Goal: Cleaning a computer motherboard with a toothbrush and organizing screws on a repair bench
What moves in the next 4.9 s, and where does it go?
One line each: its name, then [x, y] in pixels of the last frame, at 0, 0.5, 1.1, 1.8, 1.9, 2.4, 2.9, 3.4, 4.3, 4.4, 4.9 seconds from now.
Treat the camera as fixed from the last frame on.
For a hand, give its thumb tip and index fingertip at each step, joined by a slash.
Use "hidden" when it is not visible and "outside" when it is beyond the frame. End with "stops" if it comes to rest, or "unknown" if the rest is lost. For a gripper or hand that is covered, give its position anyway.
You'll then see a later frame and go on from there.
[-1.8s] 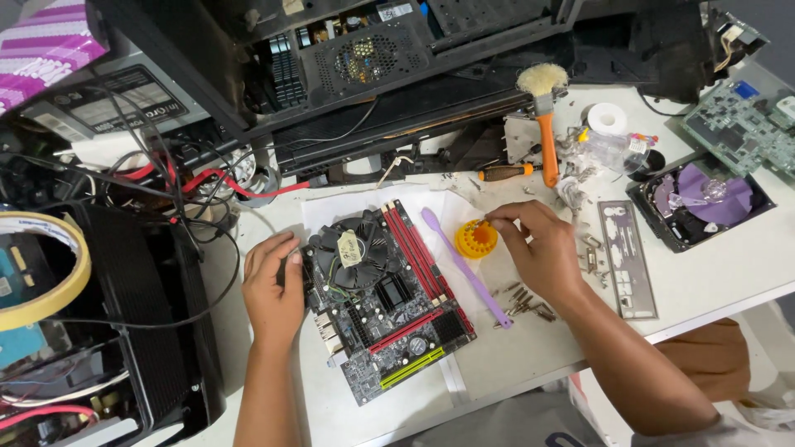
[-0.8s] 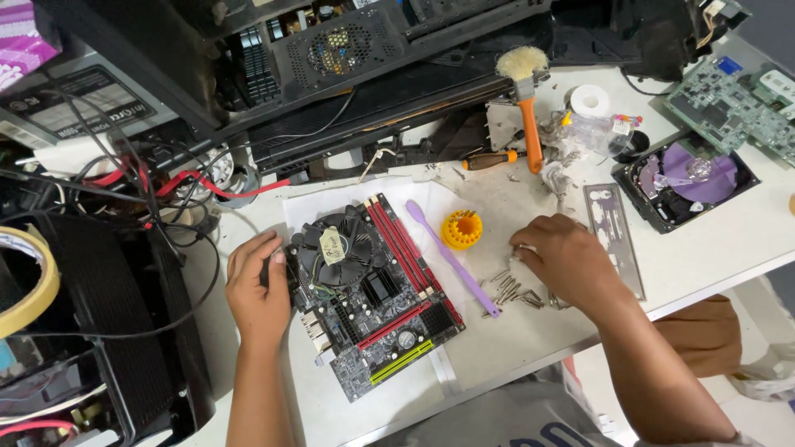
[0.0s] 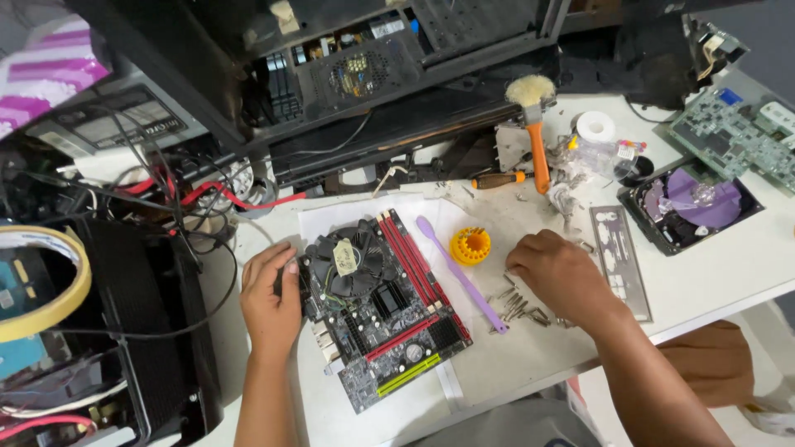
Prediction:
metal screwdriver bit: [508, 272] [504, 232] [484, 229] hidden hidden hidden hidden hidden hidden hidden hidden
metal screwdriver bit: hidden hidden hidden hidden hidden [512, 235] [491, 233] [489, 233] hidden hidden hidden
metal screwdriver bit: hidden hidden hidden hidden hidden hidden hidden hidden [525, 264] [522, 257] [502, 241]
right hand: [512, 270]/[513, 270] [499, 235]/[498, 227] [494, 229]/[493, 223] [523, 265]/[510, 266] [526, 279]/[508, 285] [522, 244]/[513, 241] [501, 237]/[503, 234] [497, 232]/[495, 233] [525, 266]/[526, 265] [523, 258]/[522, 257] [502, 241]/[501, 239]

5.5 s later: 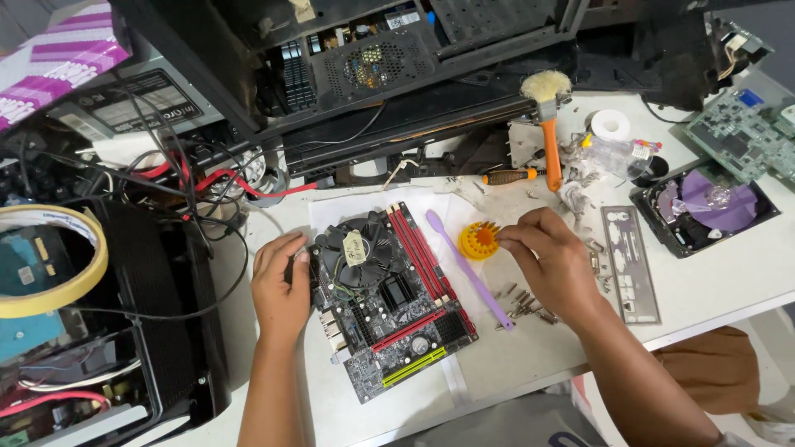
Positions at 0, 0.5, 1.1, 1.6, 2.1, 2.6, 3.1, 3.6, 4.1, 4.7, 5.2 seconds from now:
metal screwdriver bit: hidden hidden hidden hidden hidden hidden [495, 267] [490, 242] [486, 240] hidden hidden
metal screwdriver bit: hidden hidden hidden hidden hidden hidden hidden hidden hidden [501, 322] [508, 297]
right hand: [505, 232]/[501, 234] [510, 292]/[505, 291] [514, 249]/[504, 247] [504, 240]/[494, 245] [505, 237]/[494, 245] [505, 297]/[501, 301] [522, 284]/[507, 279] [493, 242]/[495, 242] [489, 243]/[491, 243] [505, 328]/[505, 321] [496, 304]/[502, 308]

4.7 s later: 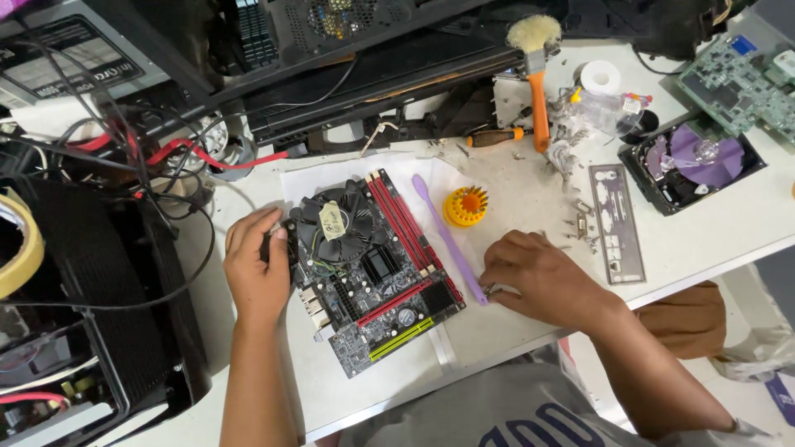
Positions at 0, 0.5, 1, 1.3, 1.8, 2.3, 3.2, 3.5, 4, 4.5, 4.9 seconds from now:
metal screwdriver bit: [487, 289] [494, 265] [502, 237] [501, 230] [485, 234] [486, 240] [482, 235] [481, 245] [467, 202] hidden hidden
right hand: [491, 296]/[491, 288] [481, 272]/[488, 276] [512, 241]/[493, 231] [510, 238]/[500, 220] [491, 241]/[486, 225] [494, 231]/[492, 222] [494, 236]/[485, 226] [489, 246]/[481, 232] [479, 202]/[473, 198] [475, 200]/[469, 200] [475, 209]/[471, 207]

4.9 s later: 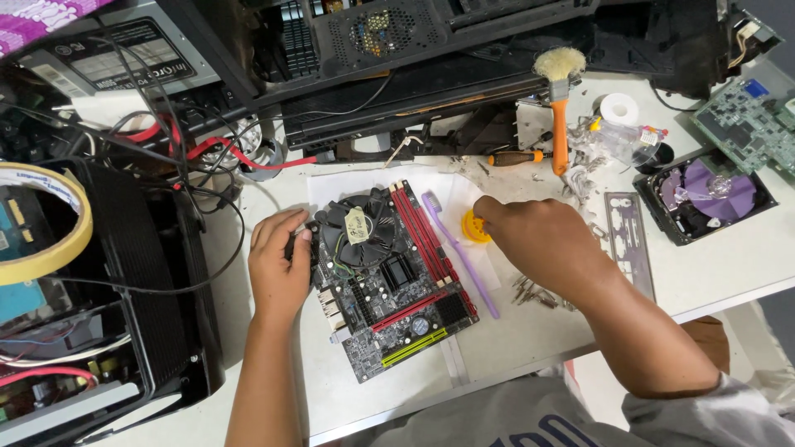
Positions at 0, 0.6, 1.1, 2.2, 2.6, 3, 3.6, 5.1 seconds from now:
metal screwdriver bit: hidden [490, 286] [497, 229] hidden hidden hidden hidden hidden
right hand: [497, 223]/[492, 220] [505, 291]/[484, 287] [503, 239]/[497, 230] [514, 210]/[512, 207] [549, 265]/[549, 261] [544, 260]/[551, 261] [550, 258]/[551, 248] [500, 206]/[487, 217]

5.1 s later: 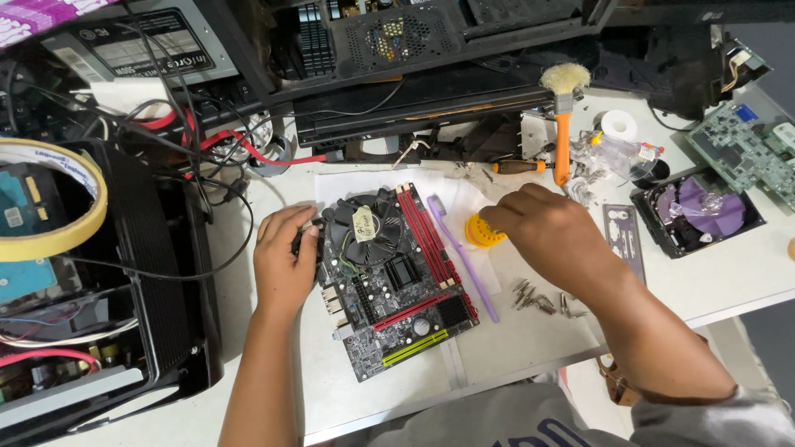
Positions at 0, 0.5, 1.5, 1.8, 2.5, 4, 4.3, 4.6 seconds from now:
metal screwdriver bit: hidden hidden [533, 252] [515, 224] hidden hidden hidden hidden
right hand: [508, 211]/[495, 221] [535, 223]/[527, 214] [541, 256]/[541, 255] [527, 230]/[518, 224] [547, 231]/[543, 224] [523, 284]/[525, 282] stops

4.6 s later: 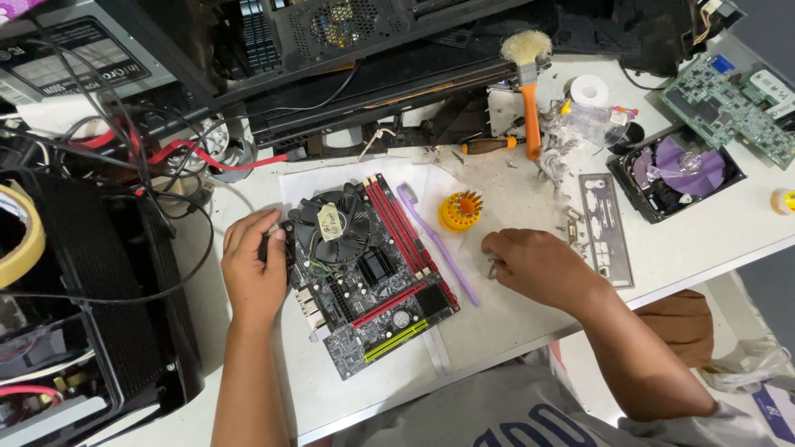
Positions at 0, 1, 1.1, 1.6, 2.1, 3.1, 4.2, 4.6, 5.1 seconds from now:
metal screwdriver bit: [492, 268] [485, 212] [484, 212] [478, 218] hidden hidden hidden hidden hidden
right hand: [505, 263]/[502, 261] [490, 218]/[486, 205] [489, 218]/[487, 205] [480, 217]/[481, 215] [493, 220]/[493, 220] [484, 233]/[481, 226] [459, 237]/[487, 173] [474, 230]/[469, 150] [497, 285]/[490, 285]

